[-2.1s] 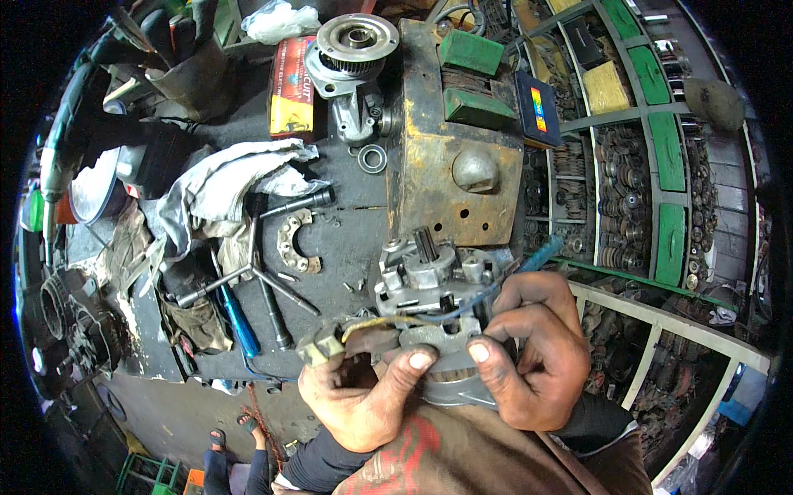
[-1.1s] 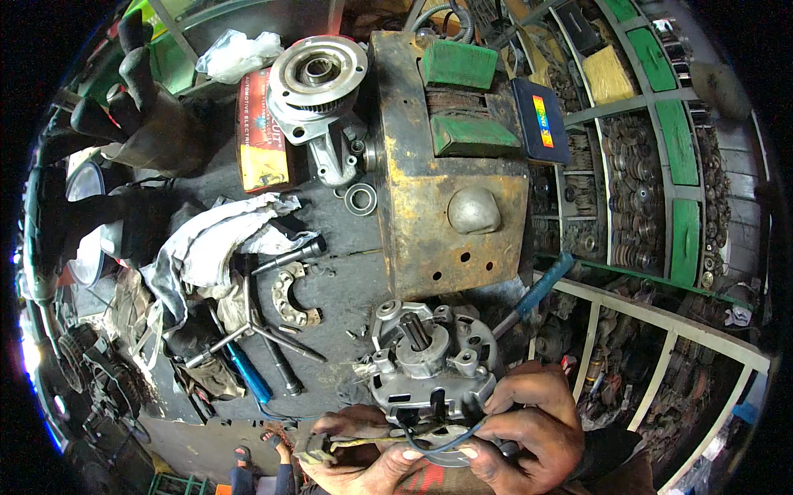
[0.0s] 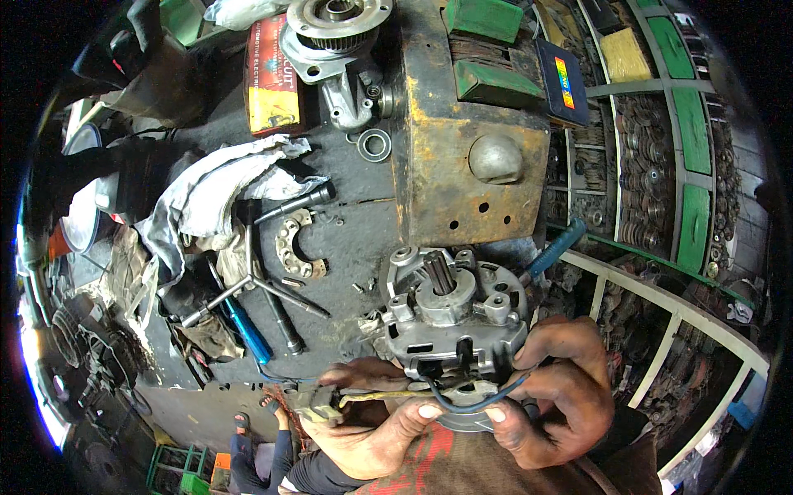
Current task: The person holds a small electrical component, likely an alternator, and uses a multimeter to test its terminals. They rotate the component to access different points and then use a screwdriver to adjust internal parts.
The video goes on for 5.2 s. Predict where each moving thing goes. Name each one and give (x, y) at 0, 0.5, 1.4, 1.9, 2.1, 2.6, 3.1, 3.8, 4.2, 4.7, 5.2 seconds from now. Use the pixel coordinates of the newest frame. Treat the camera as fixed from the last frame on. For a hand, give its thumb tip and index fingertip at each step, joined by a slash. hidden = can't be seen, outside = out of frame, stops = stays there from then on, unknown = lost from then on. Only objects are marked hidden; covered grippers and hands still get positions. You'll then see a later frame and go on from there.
grey brush holder with wired connector: (460, 395) (468, 394) (469, 409) (484, 408) (482, 407) (482, 405) (478, 410) (464, 385) (465, 414) (496, 440) (503, 433)
left hand: (430, 401)/(394, 380) (445, 403)/(384, 363) (431, 448)/(412, 402) (470, 430)/(416, 394) (469, 434)/(408, 396) (468, 450)/(413, 401) (455, 442)/(409, 394) (428, 395)/(415, 369) (411, 435)/(400, 386) (478, 452)/(450, 442) (458, 438)/(447, 424)
right hand: (478, 416)/(509, 386) (483, 416)/(509, 386) (485, 431)/(523, 401) (503, 415)/(537, 395) (502, 414)/(541, 392) (501, 418)/(543, 387) (495, 421)/(533, 382) (494, 395)/(519, 376) (493, 431)/(521, 397) (466, 492)/(535, 432) (518, 445)/(518, 449)

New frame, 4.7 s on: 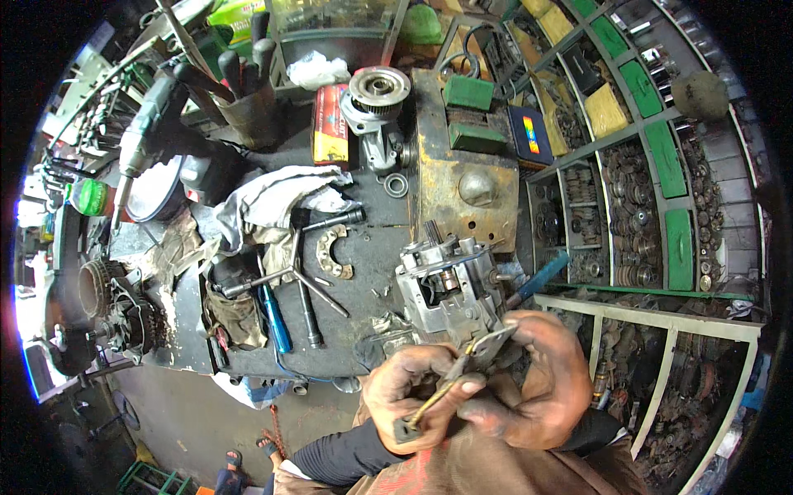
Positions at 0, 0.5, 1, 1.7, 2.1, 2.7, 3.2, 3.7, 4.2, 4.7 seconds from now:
grey brush holder with wired connector: (483, 354) (486, 337) (493, 329) (492, 350) (505, 372) (501, 361) (514, 361) (512, 355) (510, 350) (510, 347)
left hand: (471, 380)/(445, 368) (453, 367)/(443, 346) (437, 370)/(434, 353) (463, 385)/(450, 357) (459, 406)/(459, 387) (465, 379)/(462, 358) (475, 392)/(482, 361) (470, 378)/(474, 348) (463, 376)/(471, 352) (460, 368)/(471, 342)
right hand: (462, 421)/(509, 323) (501, 354)/(489, 305) (502, 347)/(491, 308) (493, 386)/(520, 344) (491, 388)/(521, 361) (502, 404)/(523, 342) (505, 402)/(499, 324) (491, 391)/(506, 322) (493, 385)/(506, 318) (491, 376)/(492, 317)

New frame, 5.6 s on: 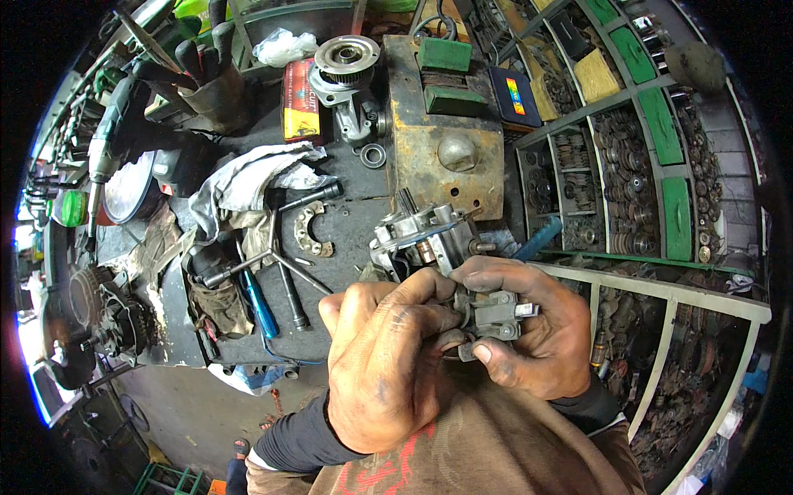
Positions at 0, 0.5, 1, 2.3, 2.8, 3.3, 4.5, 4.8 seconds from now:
silver alternator: (425, 249) (425, 249) (425, 249) (419, 241) (421, 238) (418, 231) (428, 248) (431, 251)
grey brush holder with wired connector: (493, 317) (491, 315) (474, 346) (419, 306) (420, 299) (417, 291) (417, 299) (419, 298)
left hand: (437, 344)/(445, 313) (439, 339)/(448, 312) (406, 392)/(414, 363) (396, 277)/(399, 256) (398, 273)/(401, 256) (397, 270)/(404, 253) (406, 339)/(392, 284) (405, 341)/(387, 292)
right hand: (479, 357)/(472, 278) (478, 349)/(470, 281) (509, 406)/(497, 274) (446, 330)/(446, 287) (460, 330)/(446, 279) (460, 312)/(440, 267) (441, 306)/(436, 259) (446, 304)/(435, 257)

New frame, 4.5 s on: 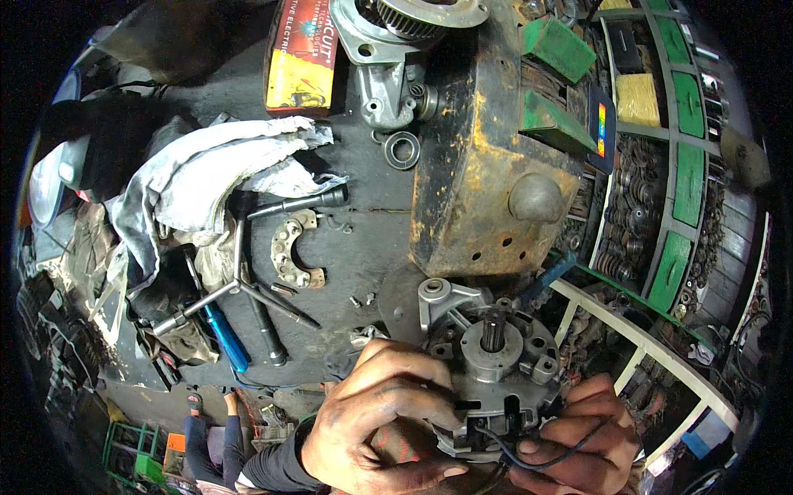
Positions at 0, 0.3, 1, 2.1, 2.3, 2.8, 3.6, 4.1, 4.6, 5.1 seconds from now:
left hand: (451, 468)/(447, 423) (448, 467)/(440, 431) (450, 474)/(424, 443) (455, 461)/(429, 442) (454, 455)/(430, 442) (458, 450)/(430, 435) (457, 442)/(432, 431) (457, 447)/(434, 433) (454, 462)/(420, 438) (488, 455)/(434, 405)
right hand: (503, 461)/(528, 446) (508, 456)/(526, 440) (495, 473)/(533, 437) (503, 459)/(529, 447) (506, 458)/(535, 446) (504, 460)/(533, 448) (507, 452)/(534, 438) (508, 452)/(533, 436) (504, 469)/(553, 438) (526, 466)/(528, 417)

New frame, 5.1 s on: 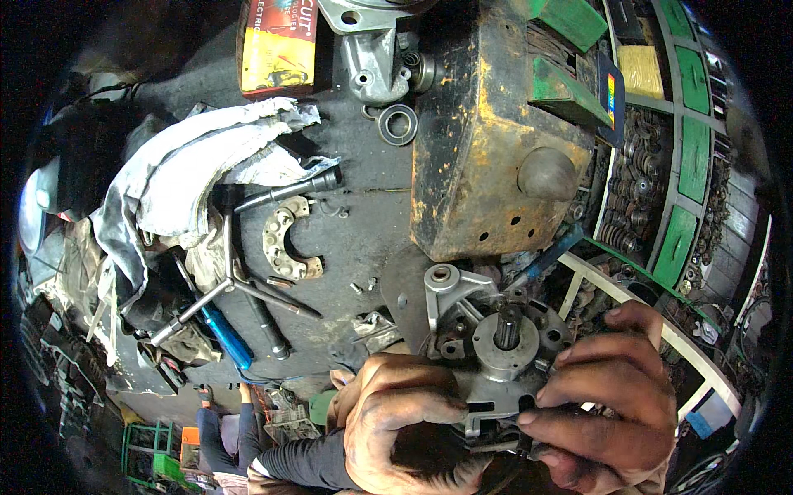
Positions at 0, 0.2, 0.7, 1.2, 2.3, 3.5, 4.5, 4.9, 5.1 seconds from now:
silver alternator: (498, 359) (490, 356) (497, 354) (501, 350) (518, 439) (502, 380) (493, 364) (499, 359) (490, 359)
grey brush holder with wired connector: (498, 445) (494, 442) (495, 444) (503, 441) (521, 478) (523, 449) (515, 433) stops
left hand: (498, 447)/(441, 405) (492, 448)/(431, 404) (489, 446)/(433, 406) (486, 452)/(401, 387) (510, 487)/(408, 385) (470, 440)/(392, 323) (507, 445)/(390, 330) (511, 433)/(393, 365) (506, 441)/(432, 433)
right hand: (536, 468)/(538, 416) (538, 460)/(530, 407) (540, 446)/(521, 420) (520, 414)/(560, 312) (533, 494)/(581, 329) (529, 414)/(527, 291) (522, 428)/(534, 278) (568, 455)/(575, 300) (574, 455)/(581, 422)

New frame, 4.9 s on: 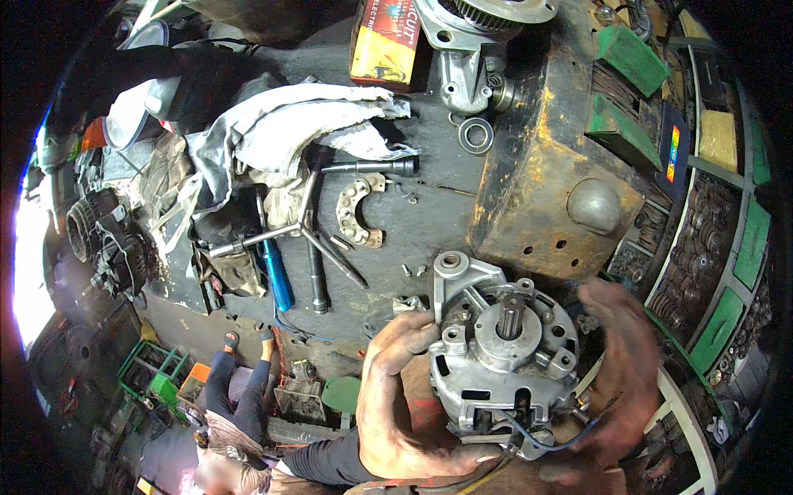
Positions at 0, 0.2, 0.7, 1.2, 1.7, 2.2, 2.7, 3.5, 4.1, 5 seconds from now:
left hand: (495, 443)/(412, 332) (486, 446)/(421, 404) (464, 468)/(448, 443) (454, 462)/(445, 440) (462, 453)/(454, 437) (455, 459)/(440, 440) (472, 448)/(446, 430) (457, 453)/(435, 429) (468, 445)/(437, 431) (463, 431)/(427, 419)
right hand: (537, 473)/(587, 317) (541, 472)/(557, 430) (552, 458)/(547, 428) (550, 456)/(539, 409) (546, 474)/(529, 411) (538, 457)/(518, 417) (536, 442)/(509, 416) (539, 445)/(508, 423) (549, 459)/(534, 368) (509, 445)/(550, 329)

